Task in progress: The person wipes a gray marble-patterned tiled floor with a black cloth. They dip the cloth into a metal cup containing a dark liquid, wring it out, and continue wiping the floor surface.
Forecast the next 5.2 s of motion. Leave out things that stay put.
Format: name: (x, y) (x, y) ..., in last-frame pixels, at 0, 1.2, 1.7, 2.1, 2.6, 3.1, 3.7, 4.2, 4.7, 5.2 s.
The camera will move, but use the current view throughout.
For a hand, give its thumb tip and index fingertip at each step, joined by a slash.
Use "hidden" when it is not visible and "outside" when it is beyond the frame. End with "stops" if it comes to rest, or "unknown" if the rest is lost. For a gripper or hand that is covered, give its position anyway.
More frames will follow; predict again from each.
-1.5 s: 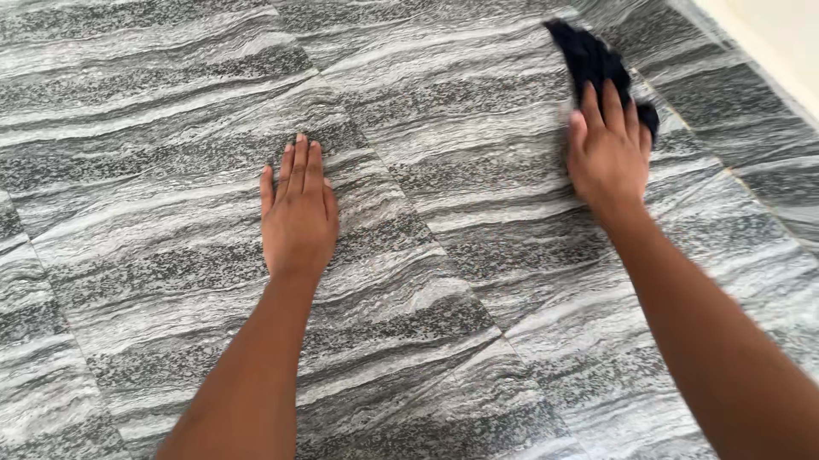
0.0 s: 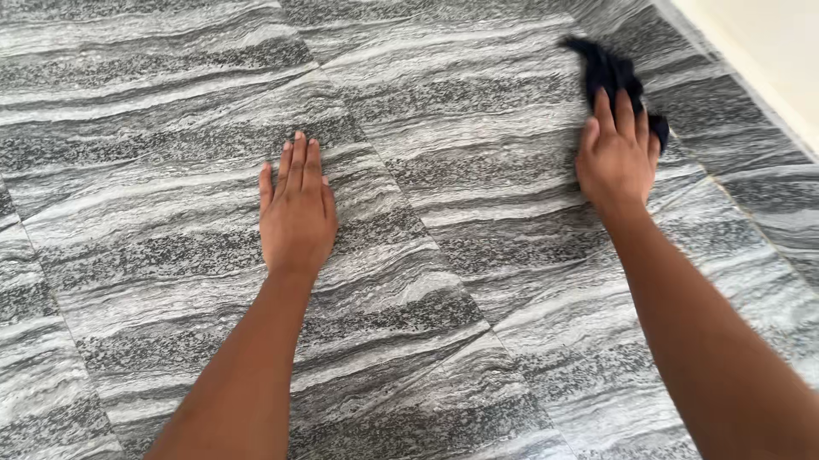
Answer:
black cloth: (614, 84) (435, 53) (605, 138) (465, 230) (342, 89) (595, 68) (494, 244) (347, 141) (531, 52) (567, 192)
left hand: (323, 178)/(311, 140) (320, 182)/(313, 145) (322, 181)/(315, 145) (291, 203)/(277, 168) stops
right hand: (591, 120)/(603, 89) (412, 95)/(413, 65) (565, 176)/(585, 149) (420, 272)/(436, 240) (321, 137)/(313, 104) (570, 100)/(586, 73) (439, 294)/(462, 250) (326, 195)/(317, 159) (516, 91)/(525, 59) (515, 236)/(542, 201)

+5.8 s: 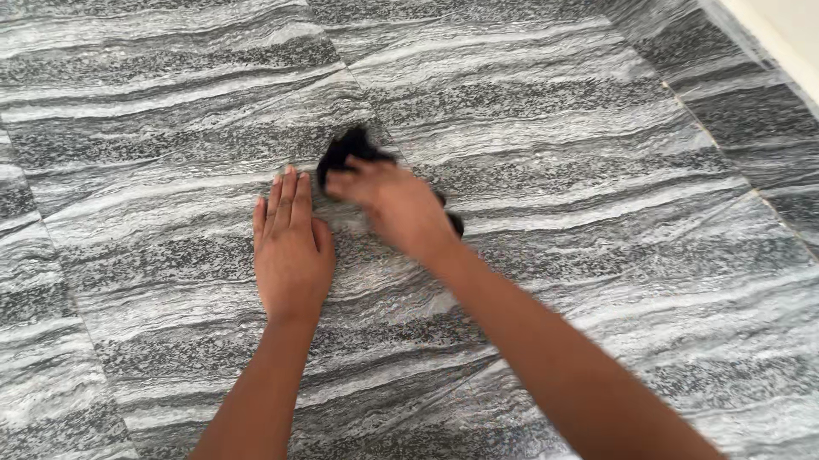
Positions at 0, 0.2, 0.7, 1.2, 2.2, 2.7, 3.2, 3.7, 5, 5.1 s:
black cloth: (361, 158) (412, 76) (696, 156) (480, 250) (690, 125) (506, 258) (382, 133) (638, 72) (359, 197) (355, 220)
right hand: (367, 198)/(336, 187) (428, 126)/(389, 96) (682, 201)/(687, 158) (474, 329)/(445, 264) (655, 185)/(679, 133) (495, 330)/(474, 264) (390, 198)/(353, 148) (629, 140)/(631, 82) (363, 241)/(329, 188) (362, 226)/(336, 177)

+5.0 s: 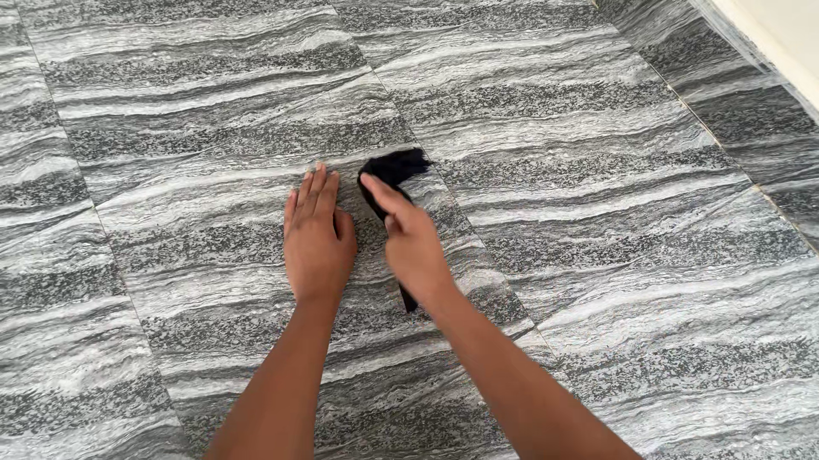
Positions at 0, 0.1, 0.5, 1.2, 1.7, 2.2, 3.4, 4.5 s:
black cloth: (388, 185) (384, 206) (442, 243) (442, 218) (416, 128) (266, 135) (328, 156) (424, 243)
left hand: (333, 209)/(331, 174) (333, 209)/(331, 174) (334, 209)/(335, 175) (473, 252)/(454, 210) (452, 163)/(442, 124) (291, 164)/(263, 128) (366, 189)/(354, 148) (460, 292)/(448, 246)
right hand: (390, 227)/(360, 177) (390, 212)/(367, 166) (466, 247)/(457, 212) (515, 226)/(504, 192) (515, 225)/(500, 188) (525, 232)/(498, 187) (522, 233)/(498, 190) (529, 233)/(506, 190)

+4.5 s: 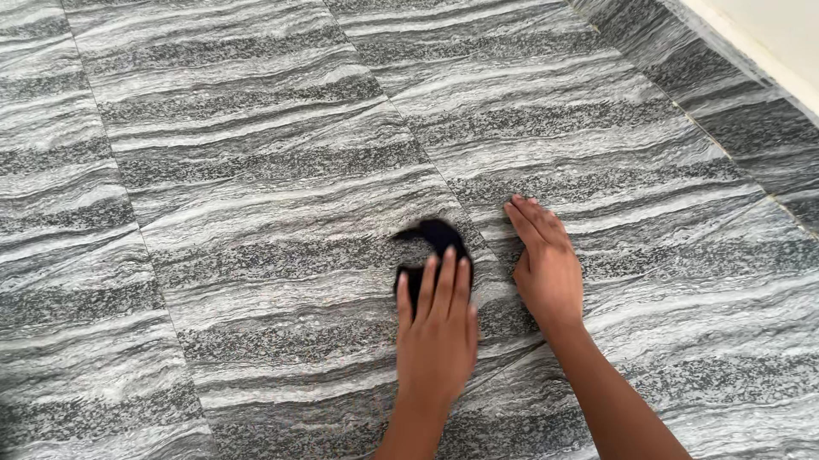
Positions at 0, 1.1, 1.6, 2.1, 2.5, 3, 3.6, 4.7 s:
black cloth: (434, 256) (197, 315) (466, 242) (204, 206) (185, 342) (444, 261) (184, 229) (434, 191)
left hand: (469, 302)/(457, 258) (248, 335)/(208, 315) (492, 286)/(487, 241) (238, 217)/(214, 190) (242, 363)/(202, 343) (486, 291)/(462, 250) (226, 229)/(193, 208) (465, 215)/(453, 178)

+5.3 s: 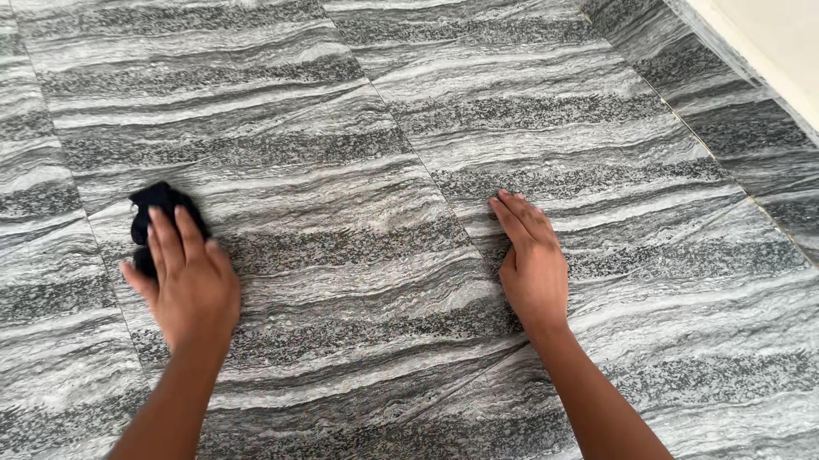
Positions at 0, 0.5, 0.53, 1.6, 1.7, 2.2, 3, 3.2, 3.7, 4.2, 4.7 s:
black cloth: (166, 224) (365, 294) (379, 286) (225, 221) (225, 221) (226, 223) (263, 313) (208, 254) (232, 337) (400, 172) (193, 313)
left hand: (210, 239)/(176, 209) (410, 338)/(389, 293) (424, 331)/(405, 286) (180, 247)/(155, 208) (136, 264)/(106, 228) (118, 273)/(93, 241) (120, 270)/(99, 239) (113, 275)/(91, 244) (84, 277)/(58, 250) (108, 269)/(80, 246) (91, 269)/(78, 248)
right hand: (524, 242)/(496, 199) (524, 242)/(498, 197) (524, 242)/(499, 198) (508, 214)/(481, 181) (467, 173)/(435, 144) (238, 184)/(236, 144) (284, 305)/(249, 262) (212, 260)/(185, 210) (235, 343)/(176, 310) (412, 168)/(388, 123) (190, 320)/(140, 282)

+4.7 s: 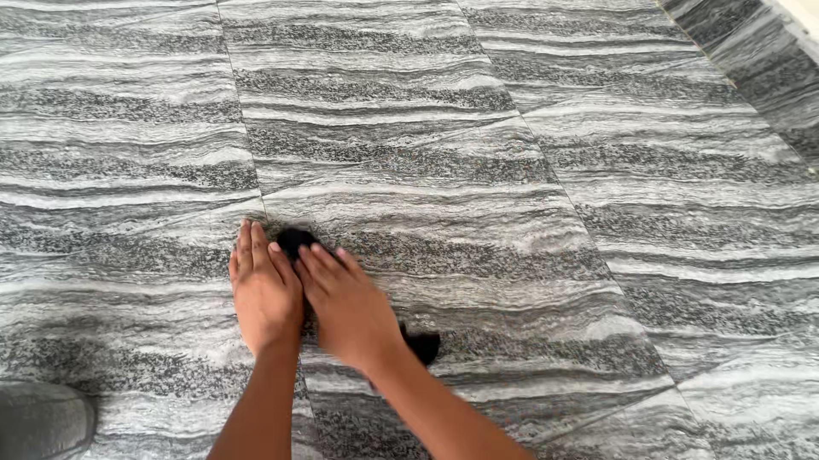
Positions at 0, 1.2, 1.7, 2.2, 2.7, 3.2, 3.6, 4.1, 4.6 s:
black cloth: (346, 300) (342, 273) (472, 342) (445, 203) (392, 332) (499, 328) (492, 216) (390, 325) (541, 336)
right hand: (339, 306)/(305, 263) (330, 262)/(295, 221) (458, 308)/(401, 296) (435, 178)/(417, 125) (336, 305)/(292, 254) (503, 291)/(463, 259) (480, 182)/(465, 138) (342, 300)/(308, 266) (528, 296)/(485, 260)

